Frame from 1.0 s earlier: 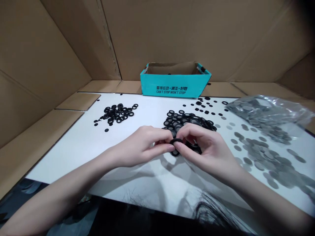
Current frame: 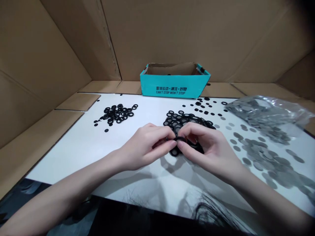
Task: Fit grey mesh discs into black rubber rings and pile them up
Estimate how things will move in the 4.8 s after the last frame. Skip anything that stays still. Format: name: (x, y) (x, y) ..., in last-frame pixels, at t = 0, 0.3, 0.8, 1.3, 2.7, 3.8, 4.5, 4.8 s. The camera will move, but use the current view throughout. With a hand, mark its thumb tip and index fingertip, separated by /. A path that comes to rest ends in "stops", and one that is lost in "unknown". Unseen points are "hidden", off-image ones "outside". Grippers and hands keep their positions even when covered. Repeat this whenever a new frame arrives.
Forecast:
black rubber ring: hidden hidden hidden hidden hidden (122, 105) (166, 139) (170, 139)
grey mesh disc: hidden hidden hidden hidden hidden (266, 149) (171, 143) (173, 141)
left hand: (175, 141)/(171, 146) (174, 142)/(169, 147) (174, 143)/(169, 147) (169, 141)/(166, 148) (120, 112)/(120, 112) (125, 107)/(122, 105) (166, 148)/(167, 136) (171, 146)/(170, 140)
right hand: (179, 142)/(182, 145) (179, 141)/(183, 145) (177, 140)/(180, 145) (178, 144)/(181, 149) (247, 144)/(248, 142) (265, 147)/(272, 142) (166, 144)/(163, 130) (169, 143)/(164, 133)

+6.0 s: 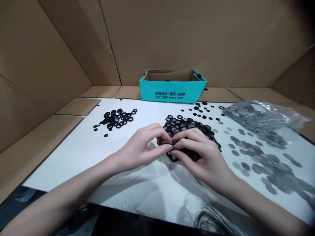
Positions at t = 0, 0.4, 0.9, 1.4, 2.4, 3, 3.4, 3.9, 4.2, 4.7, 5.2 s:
left hand: (171, 146)/(169, 148) (168, 152)/(167, 154) (168, 153)/(168, 153) (171, 150)/(168, 153) (171, 150)/(167, 154) (173, 152)/(173, 154) (170, 155)/(169, 158) (172, 153)/(171, 156) (169, 155)/(168, 158) (173, 152)/(170, 155) (170, 156)/(169, 158)
right hand: (174, 147)/(176, 156) (175, 152)/(179, 160) (174, 151)/(179, 158) (175, 150)/(177, 157) (176, 151)/(181, 157) (177, 147)/(177, 154) (176, 151)/(174, 162) (176, 149)/(175, 157) (176, 151)/(175, 160) (175, 153)/(174, 161) (175, 155)/(176, 161)

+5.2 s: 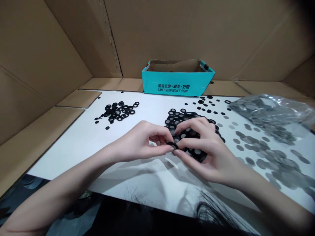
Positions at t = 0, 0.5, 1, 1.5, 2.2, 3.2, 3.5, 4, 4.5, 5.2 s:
black rubber ring: (173, 145) (174, 143) (174, 141) (178, 143) (176, 138) (179, 143) (179, 145) (198, 122) hidden hidden
grey mesh disc: (173, 144) (174, 143) (174, 140) (178, 143) (176, 138) (179, 143) (179, 145) (198, 122) hidden hidden
left hand: (173, 149)/(172, 150) (172, 147)/(171, 150) (175, 145)/(175, 147) (182, 155)/(183, 141) (176, 143)/(175, 143) (183, 152)/(185, 139) (181, 141)/(183, 144) (141, 105)/(144, 97) (117, 109)/(118, 107) (118, 103)/(118, 103)
right hand: (178, 148)/(178, 154) (180, 144)/(179, 152) (181, 142)/(180, 149) (180, 140)/(182, 151) (183, 139)/(180, 147) (178, 142)/(178, 145) (177, 144)/(179, 150) (199, 125)/(201, 126) (232, 131)/(233, 129) (264, 145)/(266, 142)

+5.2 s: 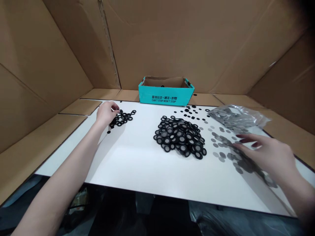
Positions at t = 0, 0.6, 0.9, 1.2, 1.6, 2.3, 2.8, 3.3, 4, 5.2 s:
black rubber ring: (120, 111) (126, 111) (152, 123) (162, 131) (168, 138) (169, 140) (168, 138) (168, 137) (167, 140) (167, 141)
grey mesh disc: hidden (220, 129) (175, 130) (165, 130) (168, 138) (169, 139) (168, 137) (168, 136) (167, 140) (167, 140)
left hand: (118, 111)/(119, 111) (128, 111)/(127, 109) (153, 121)/(149, 124) (167, 135)/(163, 135) (171, 139)/(166, 141) (170, 142)/(168, 144) (169, 140)/(166, 141) (169, 139)/(165, 140) (169, 140)/(166, 141) (167, 141)/(164, 143)
right hand: (232, 142)/(234, 141) (224, 129)/(226, 126) (178, 131)/(173, 125) (168, 134)/(161, 129) (170, 138)/(167, 132) (172, 137)/(172, 142) unknown

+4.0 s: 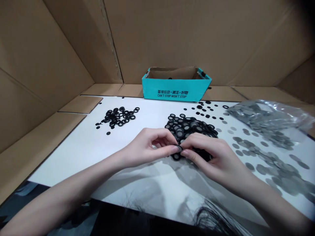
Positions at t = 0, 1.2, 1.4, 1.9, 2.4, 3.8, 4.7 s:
black rubber ring: (178, 149) (178, 150) (179, 150) (179, 151) (179, 147) (177, 143) (176, 146)
grey mesh disc: (178, 149) (178, 150) (179, 149) (179, 150) (179, 147) (177, 142) (176, 145)
right hand: (182, 148)/(185, 158) (185, 150)/(191, 161) (186, 149)/(192, 160) (186, 149)/(193, 161) (185, 147)/(189, 156) (184, 143)/(189, 153) (183, 145)/(186, 155)

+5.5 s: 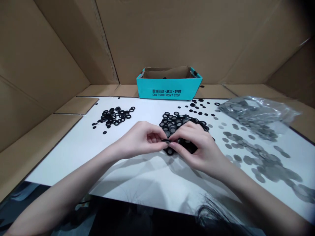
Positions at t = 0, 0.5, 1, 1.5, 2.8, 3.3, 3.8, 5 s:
black rubber ring: (167, 141) (167, 142) (170, 139) (169, 140) (173, 137) (174, 140) (175, 141) (174, 139)
grey mesh disc: (167, 141) (167, 141) (170, 139) (169, 139) (173, 137) (174, 140) (175, 141) (174, 139)
left hand: (169, 146)/(166, 147) (168, 146)/(165, 148) (171, 144)/(166, 146) (171, 144)/(167, 147) (175, 143)/(172, 140) (179, 149)/(178, 139) (180, 149)/(181, 139) (169, 140)/(161, 149)
right hand: (172, 142)/(174, 147) (174, 142)/(179, 150) (175, 139)/(179, 148) (173, 141)/(176, 149) (174, 138)/(181, 150) (180, 134)/(178, 148) (171, 140)/(171, 145) (174, 141)/(174, 142)

